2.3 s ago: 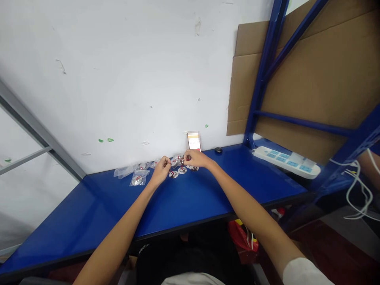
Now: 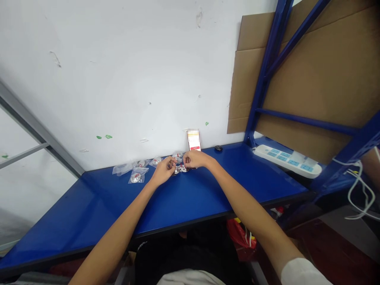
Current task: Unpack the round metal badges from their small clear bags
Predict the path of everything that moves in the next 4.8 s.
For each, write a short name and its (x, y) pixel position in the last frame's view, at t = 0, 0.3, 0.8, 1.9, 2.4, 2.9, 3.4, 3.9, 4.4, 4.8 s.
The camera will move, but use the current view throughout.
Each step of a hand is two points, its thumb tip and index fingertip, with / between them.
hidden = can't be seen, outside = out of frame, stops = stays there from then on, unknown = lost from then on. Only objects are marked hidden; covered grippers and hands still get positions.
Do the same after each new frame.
round printed metal badge: (182, 169) (182, 169) (182, 169) (182, 177) (182, 176) (188, 176) stops
left hand: (175, 167)/(178, 163) (176, 168)/(179, 164) (175, 165)/(177, 164) (181, 176)/(181, 176) (182, 177)/(183, 176) (180, 175)/(181, 176) (181, 174)/(182, 174) (180, 177)/(179, 177) (188, 176)/(190, 176) (186, 171)/(189, 174)
right hand: (188, 166)/(187, 166) (188, 167)/(186, 168) (188, 164)/(187, 165) (195, 165)/(192, 165) (194, 168)/(192, 169) stops

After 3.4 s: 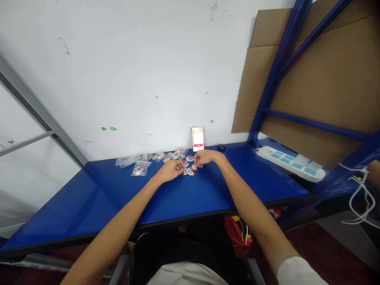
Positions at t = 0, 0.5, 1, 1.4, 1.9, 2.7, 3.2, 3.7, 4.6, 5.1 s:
left hand: (184, 170)/(185, 170) (183, 173)/(182, 173) (191, 172)/(192, 172) (189, 167)/(191, 170) (185, 161)/(186, 163) (181, 173)/(182, 173) (187, 170)/(189, 169) (188, 173)/(191, 169) (181, 172)/(183, 171) (183, 172)/(185, 171)

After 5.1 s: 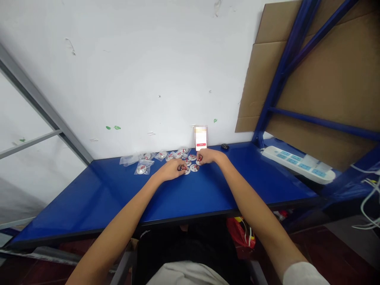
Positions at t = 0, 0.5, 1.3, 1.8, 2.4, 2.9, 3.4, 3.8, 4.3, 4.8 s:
left hand: (185, 171)/(187, 170) (185, 172)/(187, 170) (194, 170)/(197, 168) (190, 165)/(194, 162) (189, 165)/(193, 163) (184, 158)/(188, 159) (180, 159)/(184, 160) (181, 162)/(185, 161) (180, 161)/(183, 161) (174, 163)/(176, 161)

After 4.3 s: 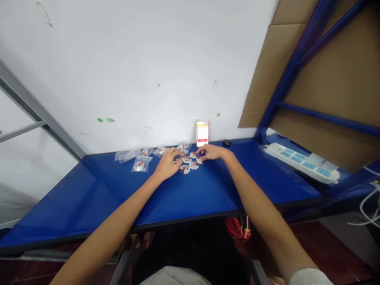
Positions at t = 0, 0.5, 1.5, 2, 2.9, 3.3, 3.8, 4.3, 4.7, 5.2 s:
round printed metal badge: (185, 169) (185, 169) (186, 170) (186, 171) (187, 172) (187, 172) (187, 172) (189, 174) stops
round printed metal badge: (177, 161) (177, 162) (180, 164) (181, 165) (181, 164) (181, 165) (182, 165) (185, 166) stops
left hand: (181, 158)/(184, 158) (174, 161)/(177, 158) (184, 169)/(182, 161) (185, 171)/(183, 162) (184, 171)/(184, 162) (185, 171)/(185, 163) (185, 171)/(187, 164) (187, 170)/(190, 166) (188, 169)/(190, 166) (187, 166)/(190, 162)

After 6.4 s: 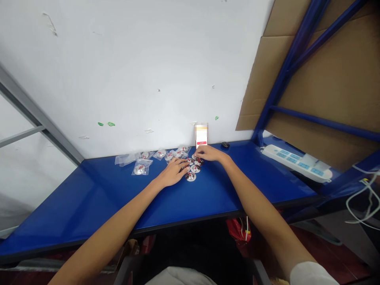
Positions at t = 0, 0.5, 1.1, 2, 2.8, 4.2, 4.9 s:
left hand: (189, 168)/(192, 164) (189, 168)/(192, 164) (188, 166)/(190, 162) (191, 168)/(194, 164) (197, 175)/(202, 173) (195, 173)/(199, 169) (193, 171)/(198, 168)
right hand: (195, 156)/(194, 158) (203, 160)/(194, 160) stops

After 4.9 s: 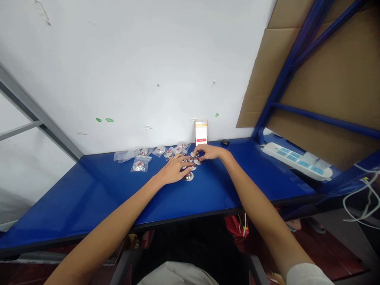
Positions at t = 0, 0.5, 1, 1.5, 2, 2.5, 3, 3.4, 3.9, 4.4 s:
left hand: (192, 168)/(197, 165) (192, 169)/(196, 165) (192, 169)/(196, 165) (193, 169)/(196, 165) (192, 167)/(196, 160) (180, 165)/(183, 163) (186, 171)/(185, 170) (185, 175)/(184, 176) (186, 172)/(183, 175) (187, 171)/(186, 170)

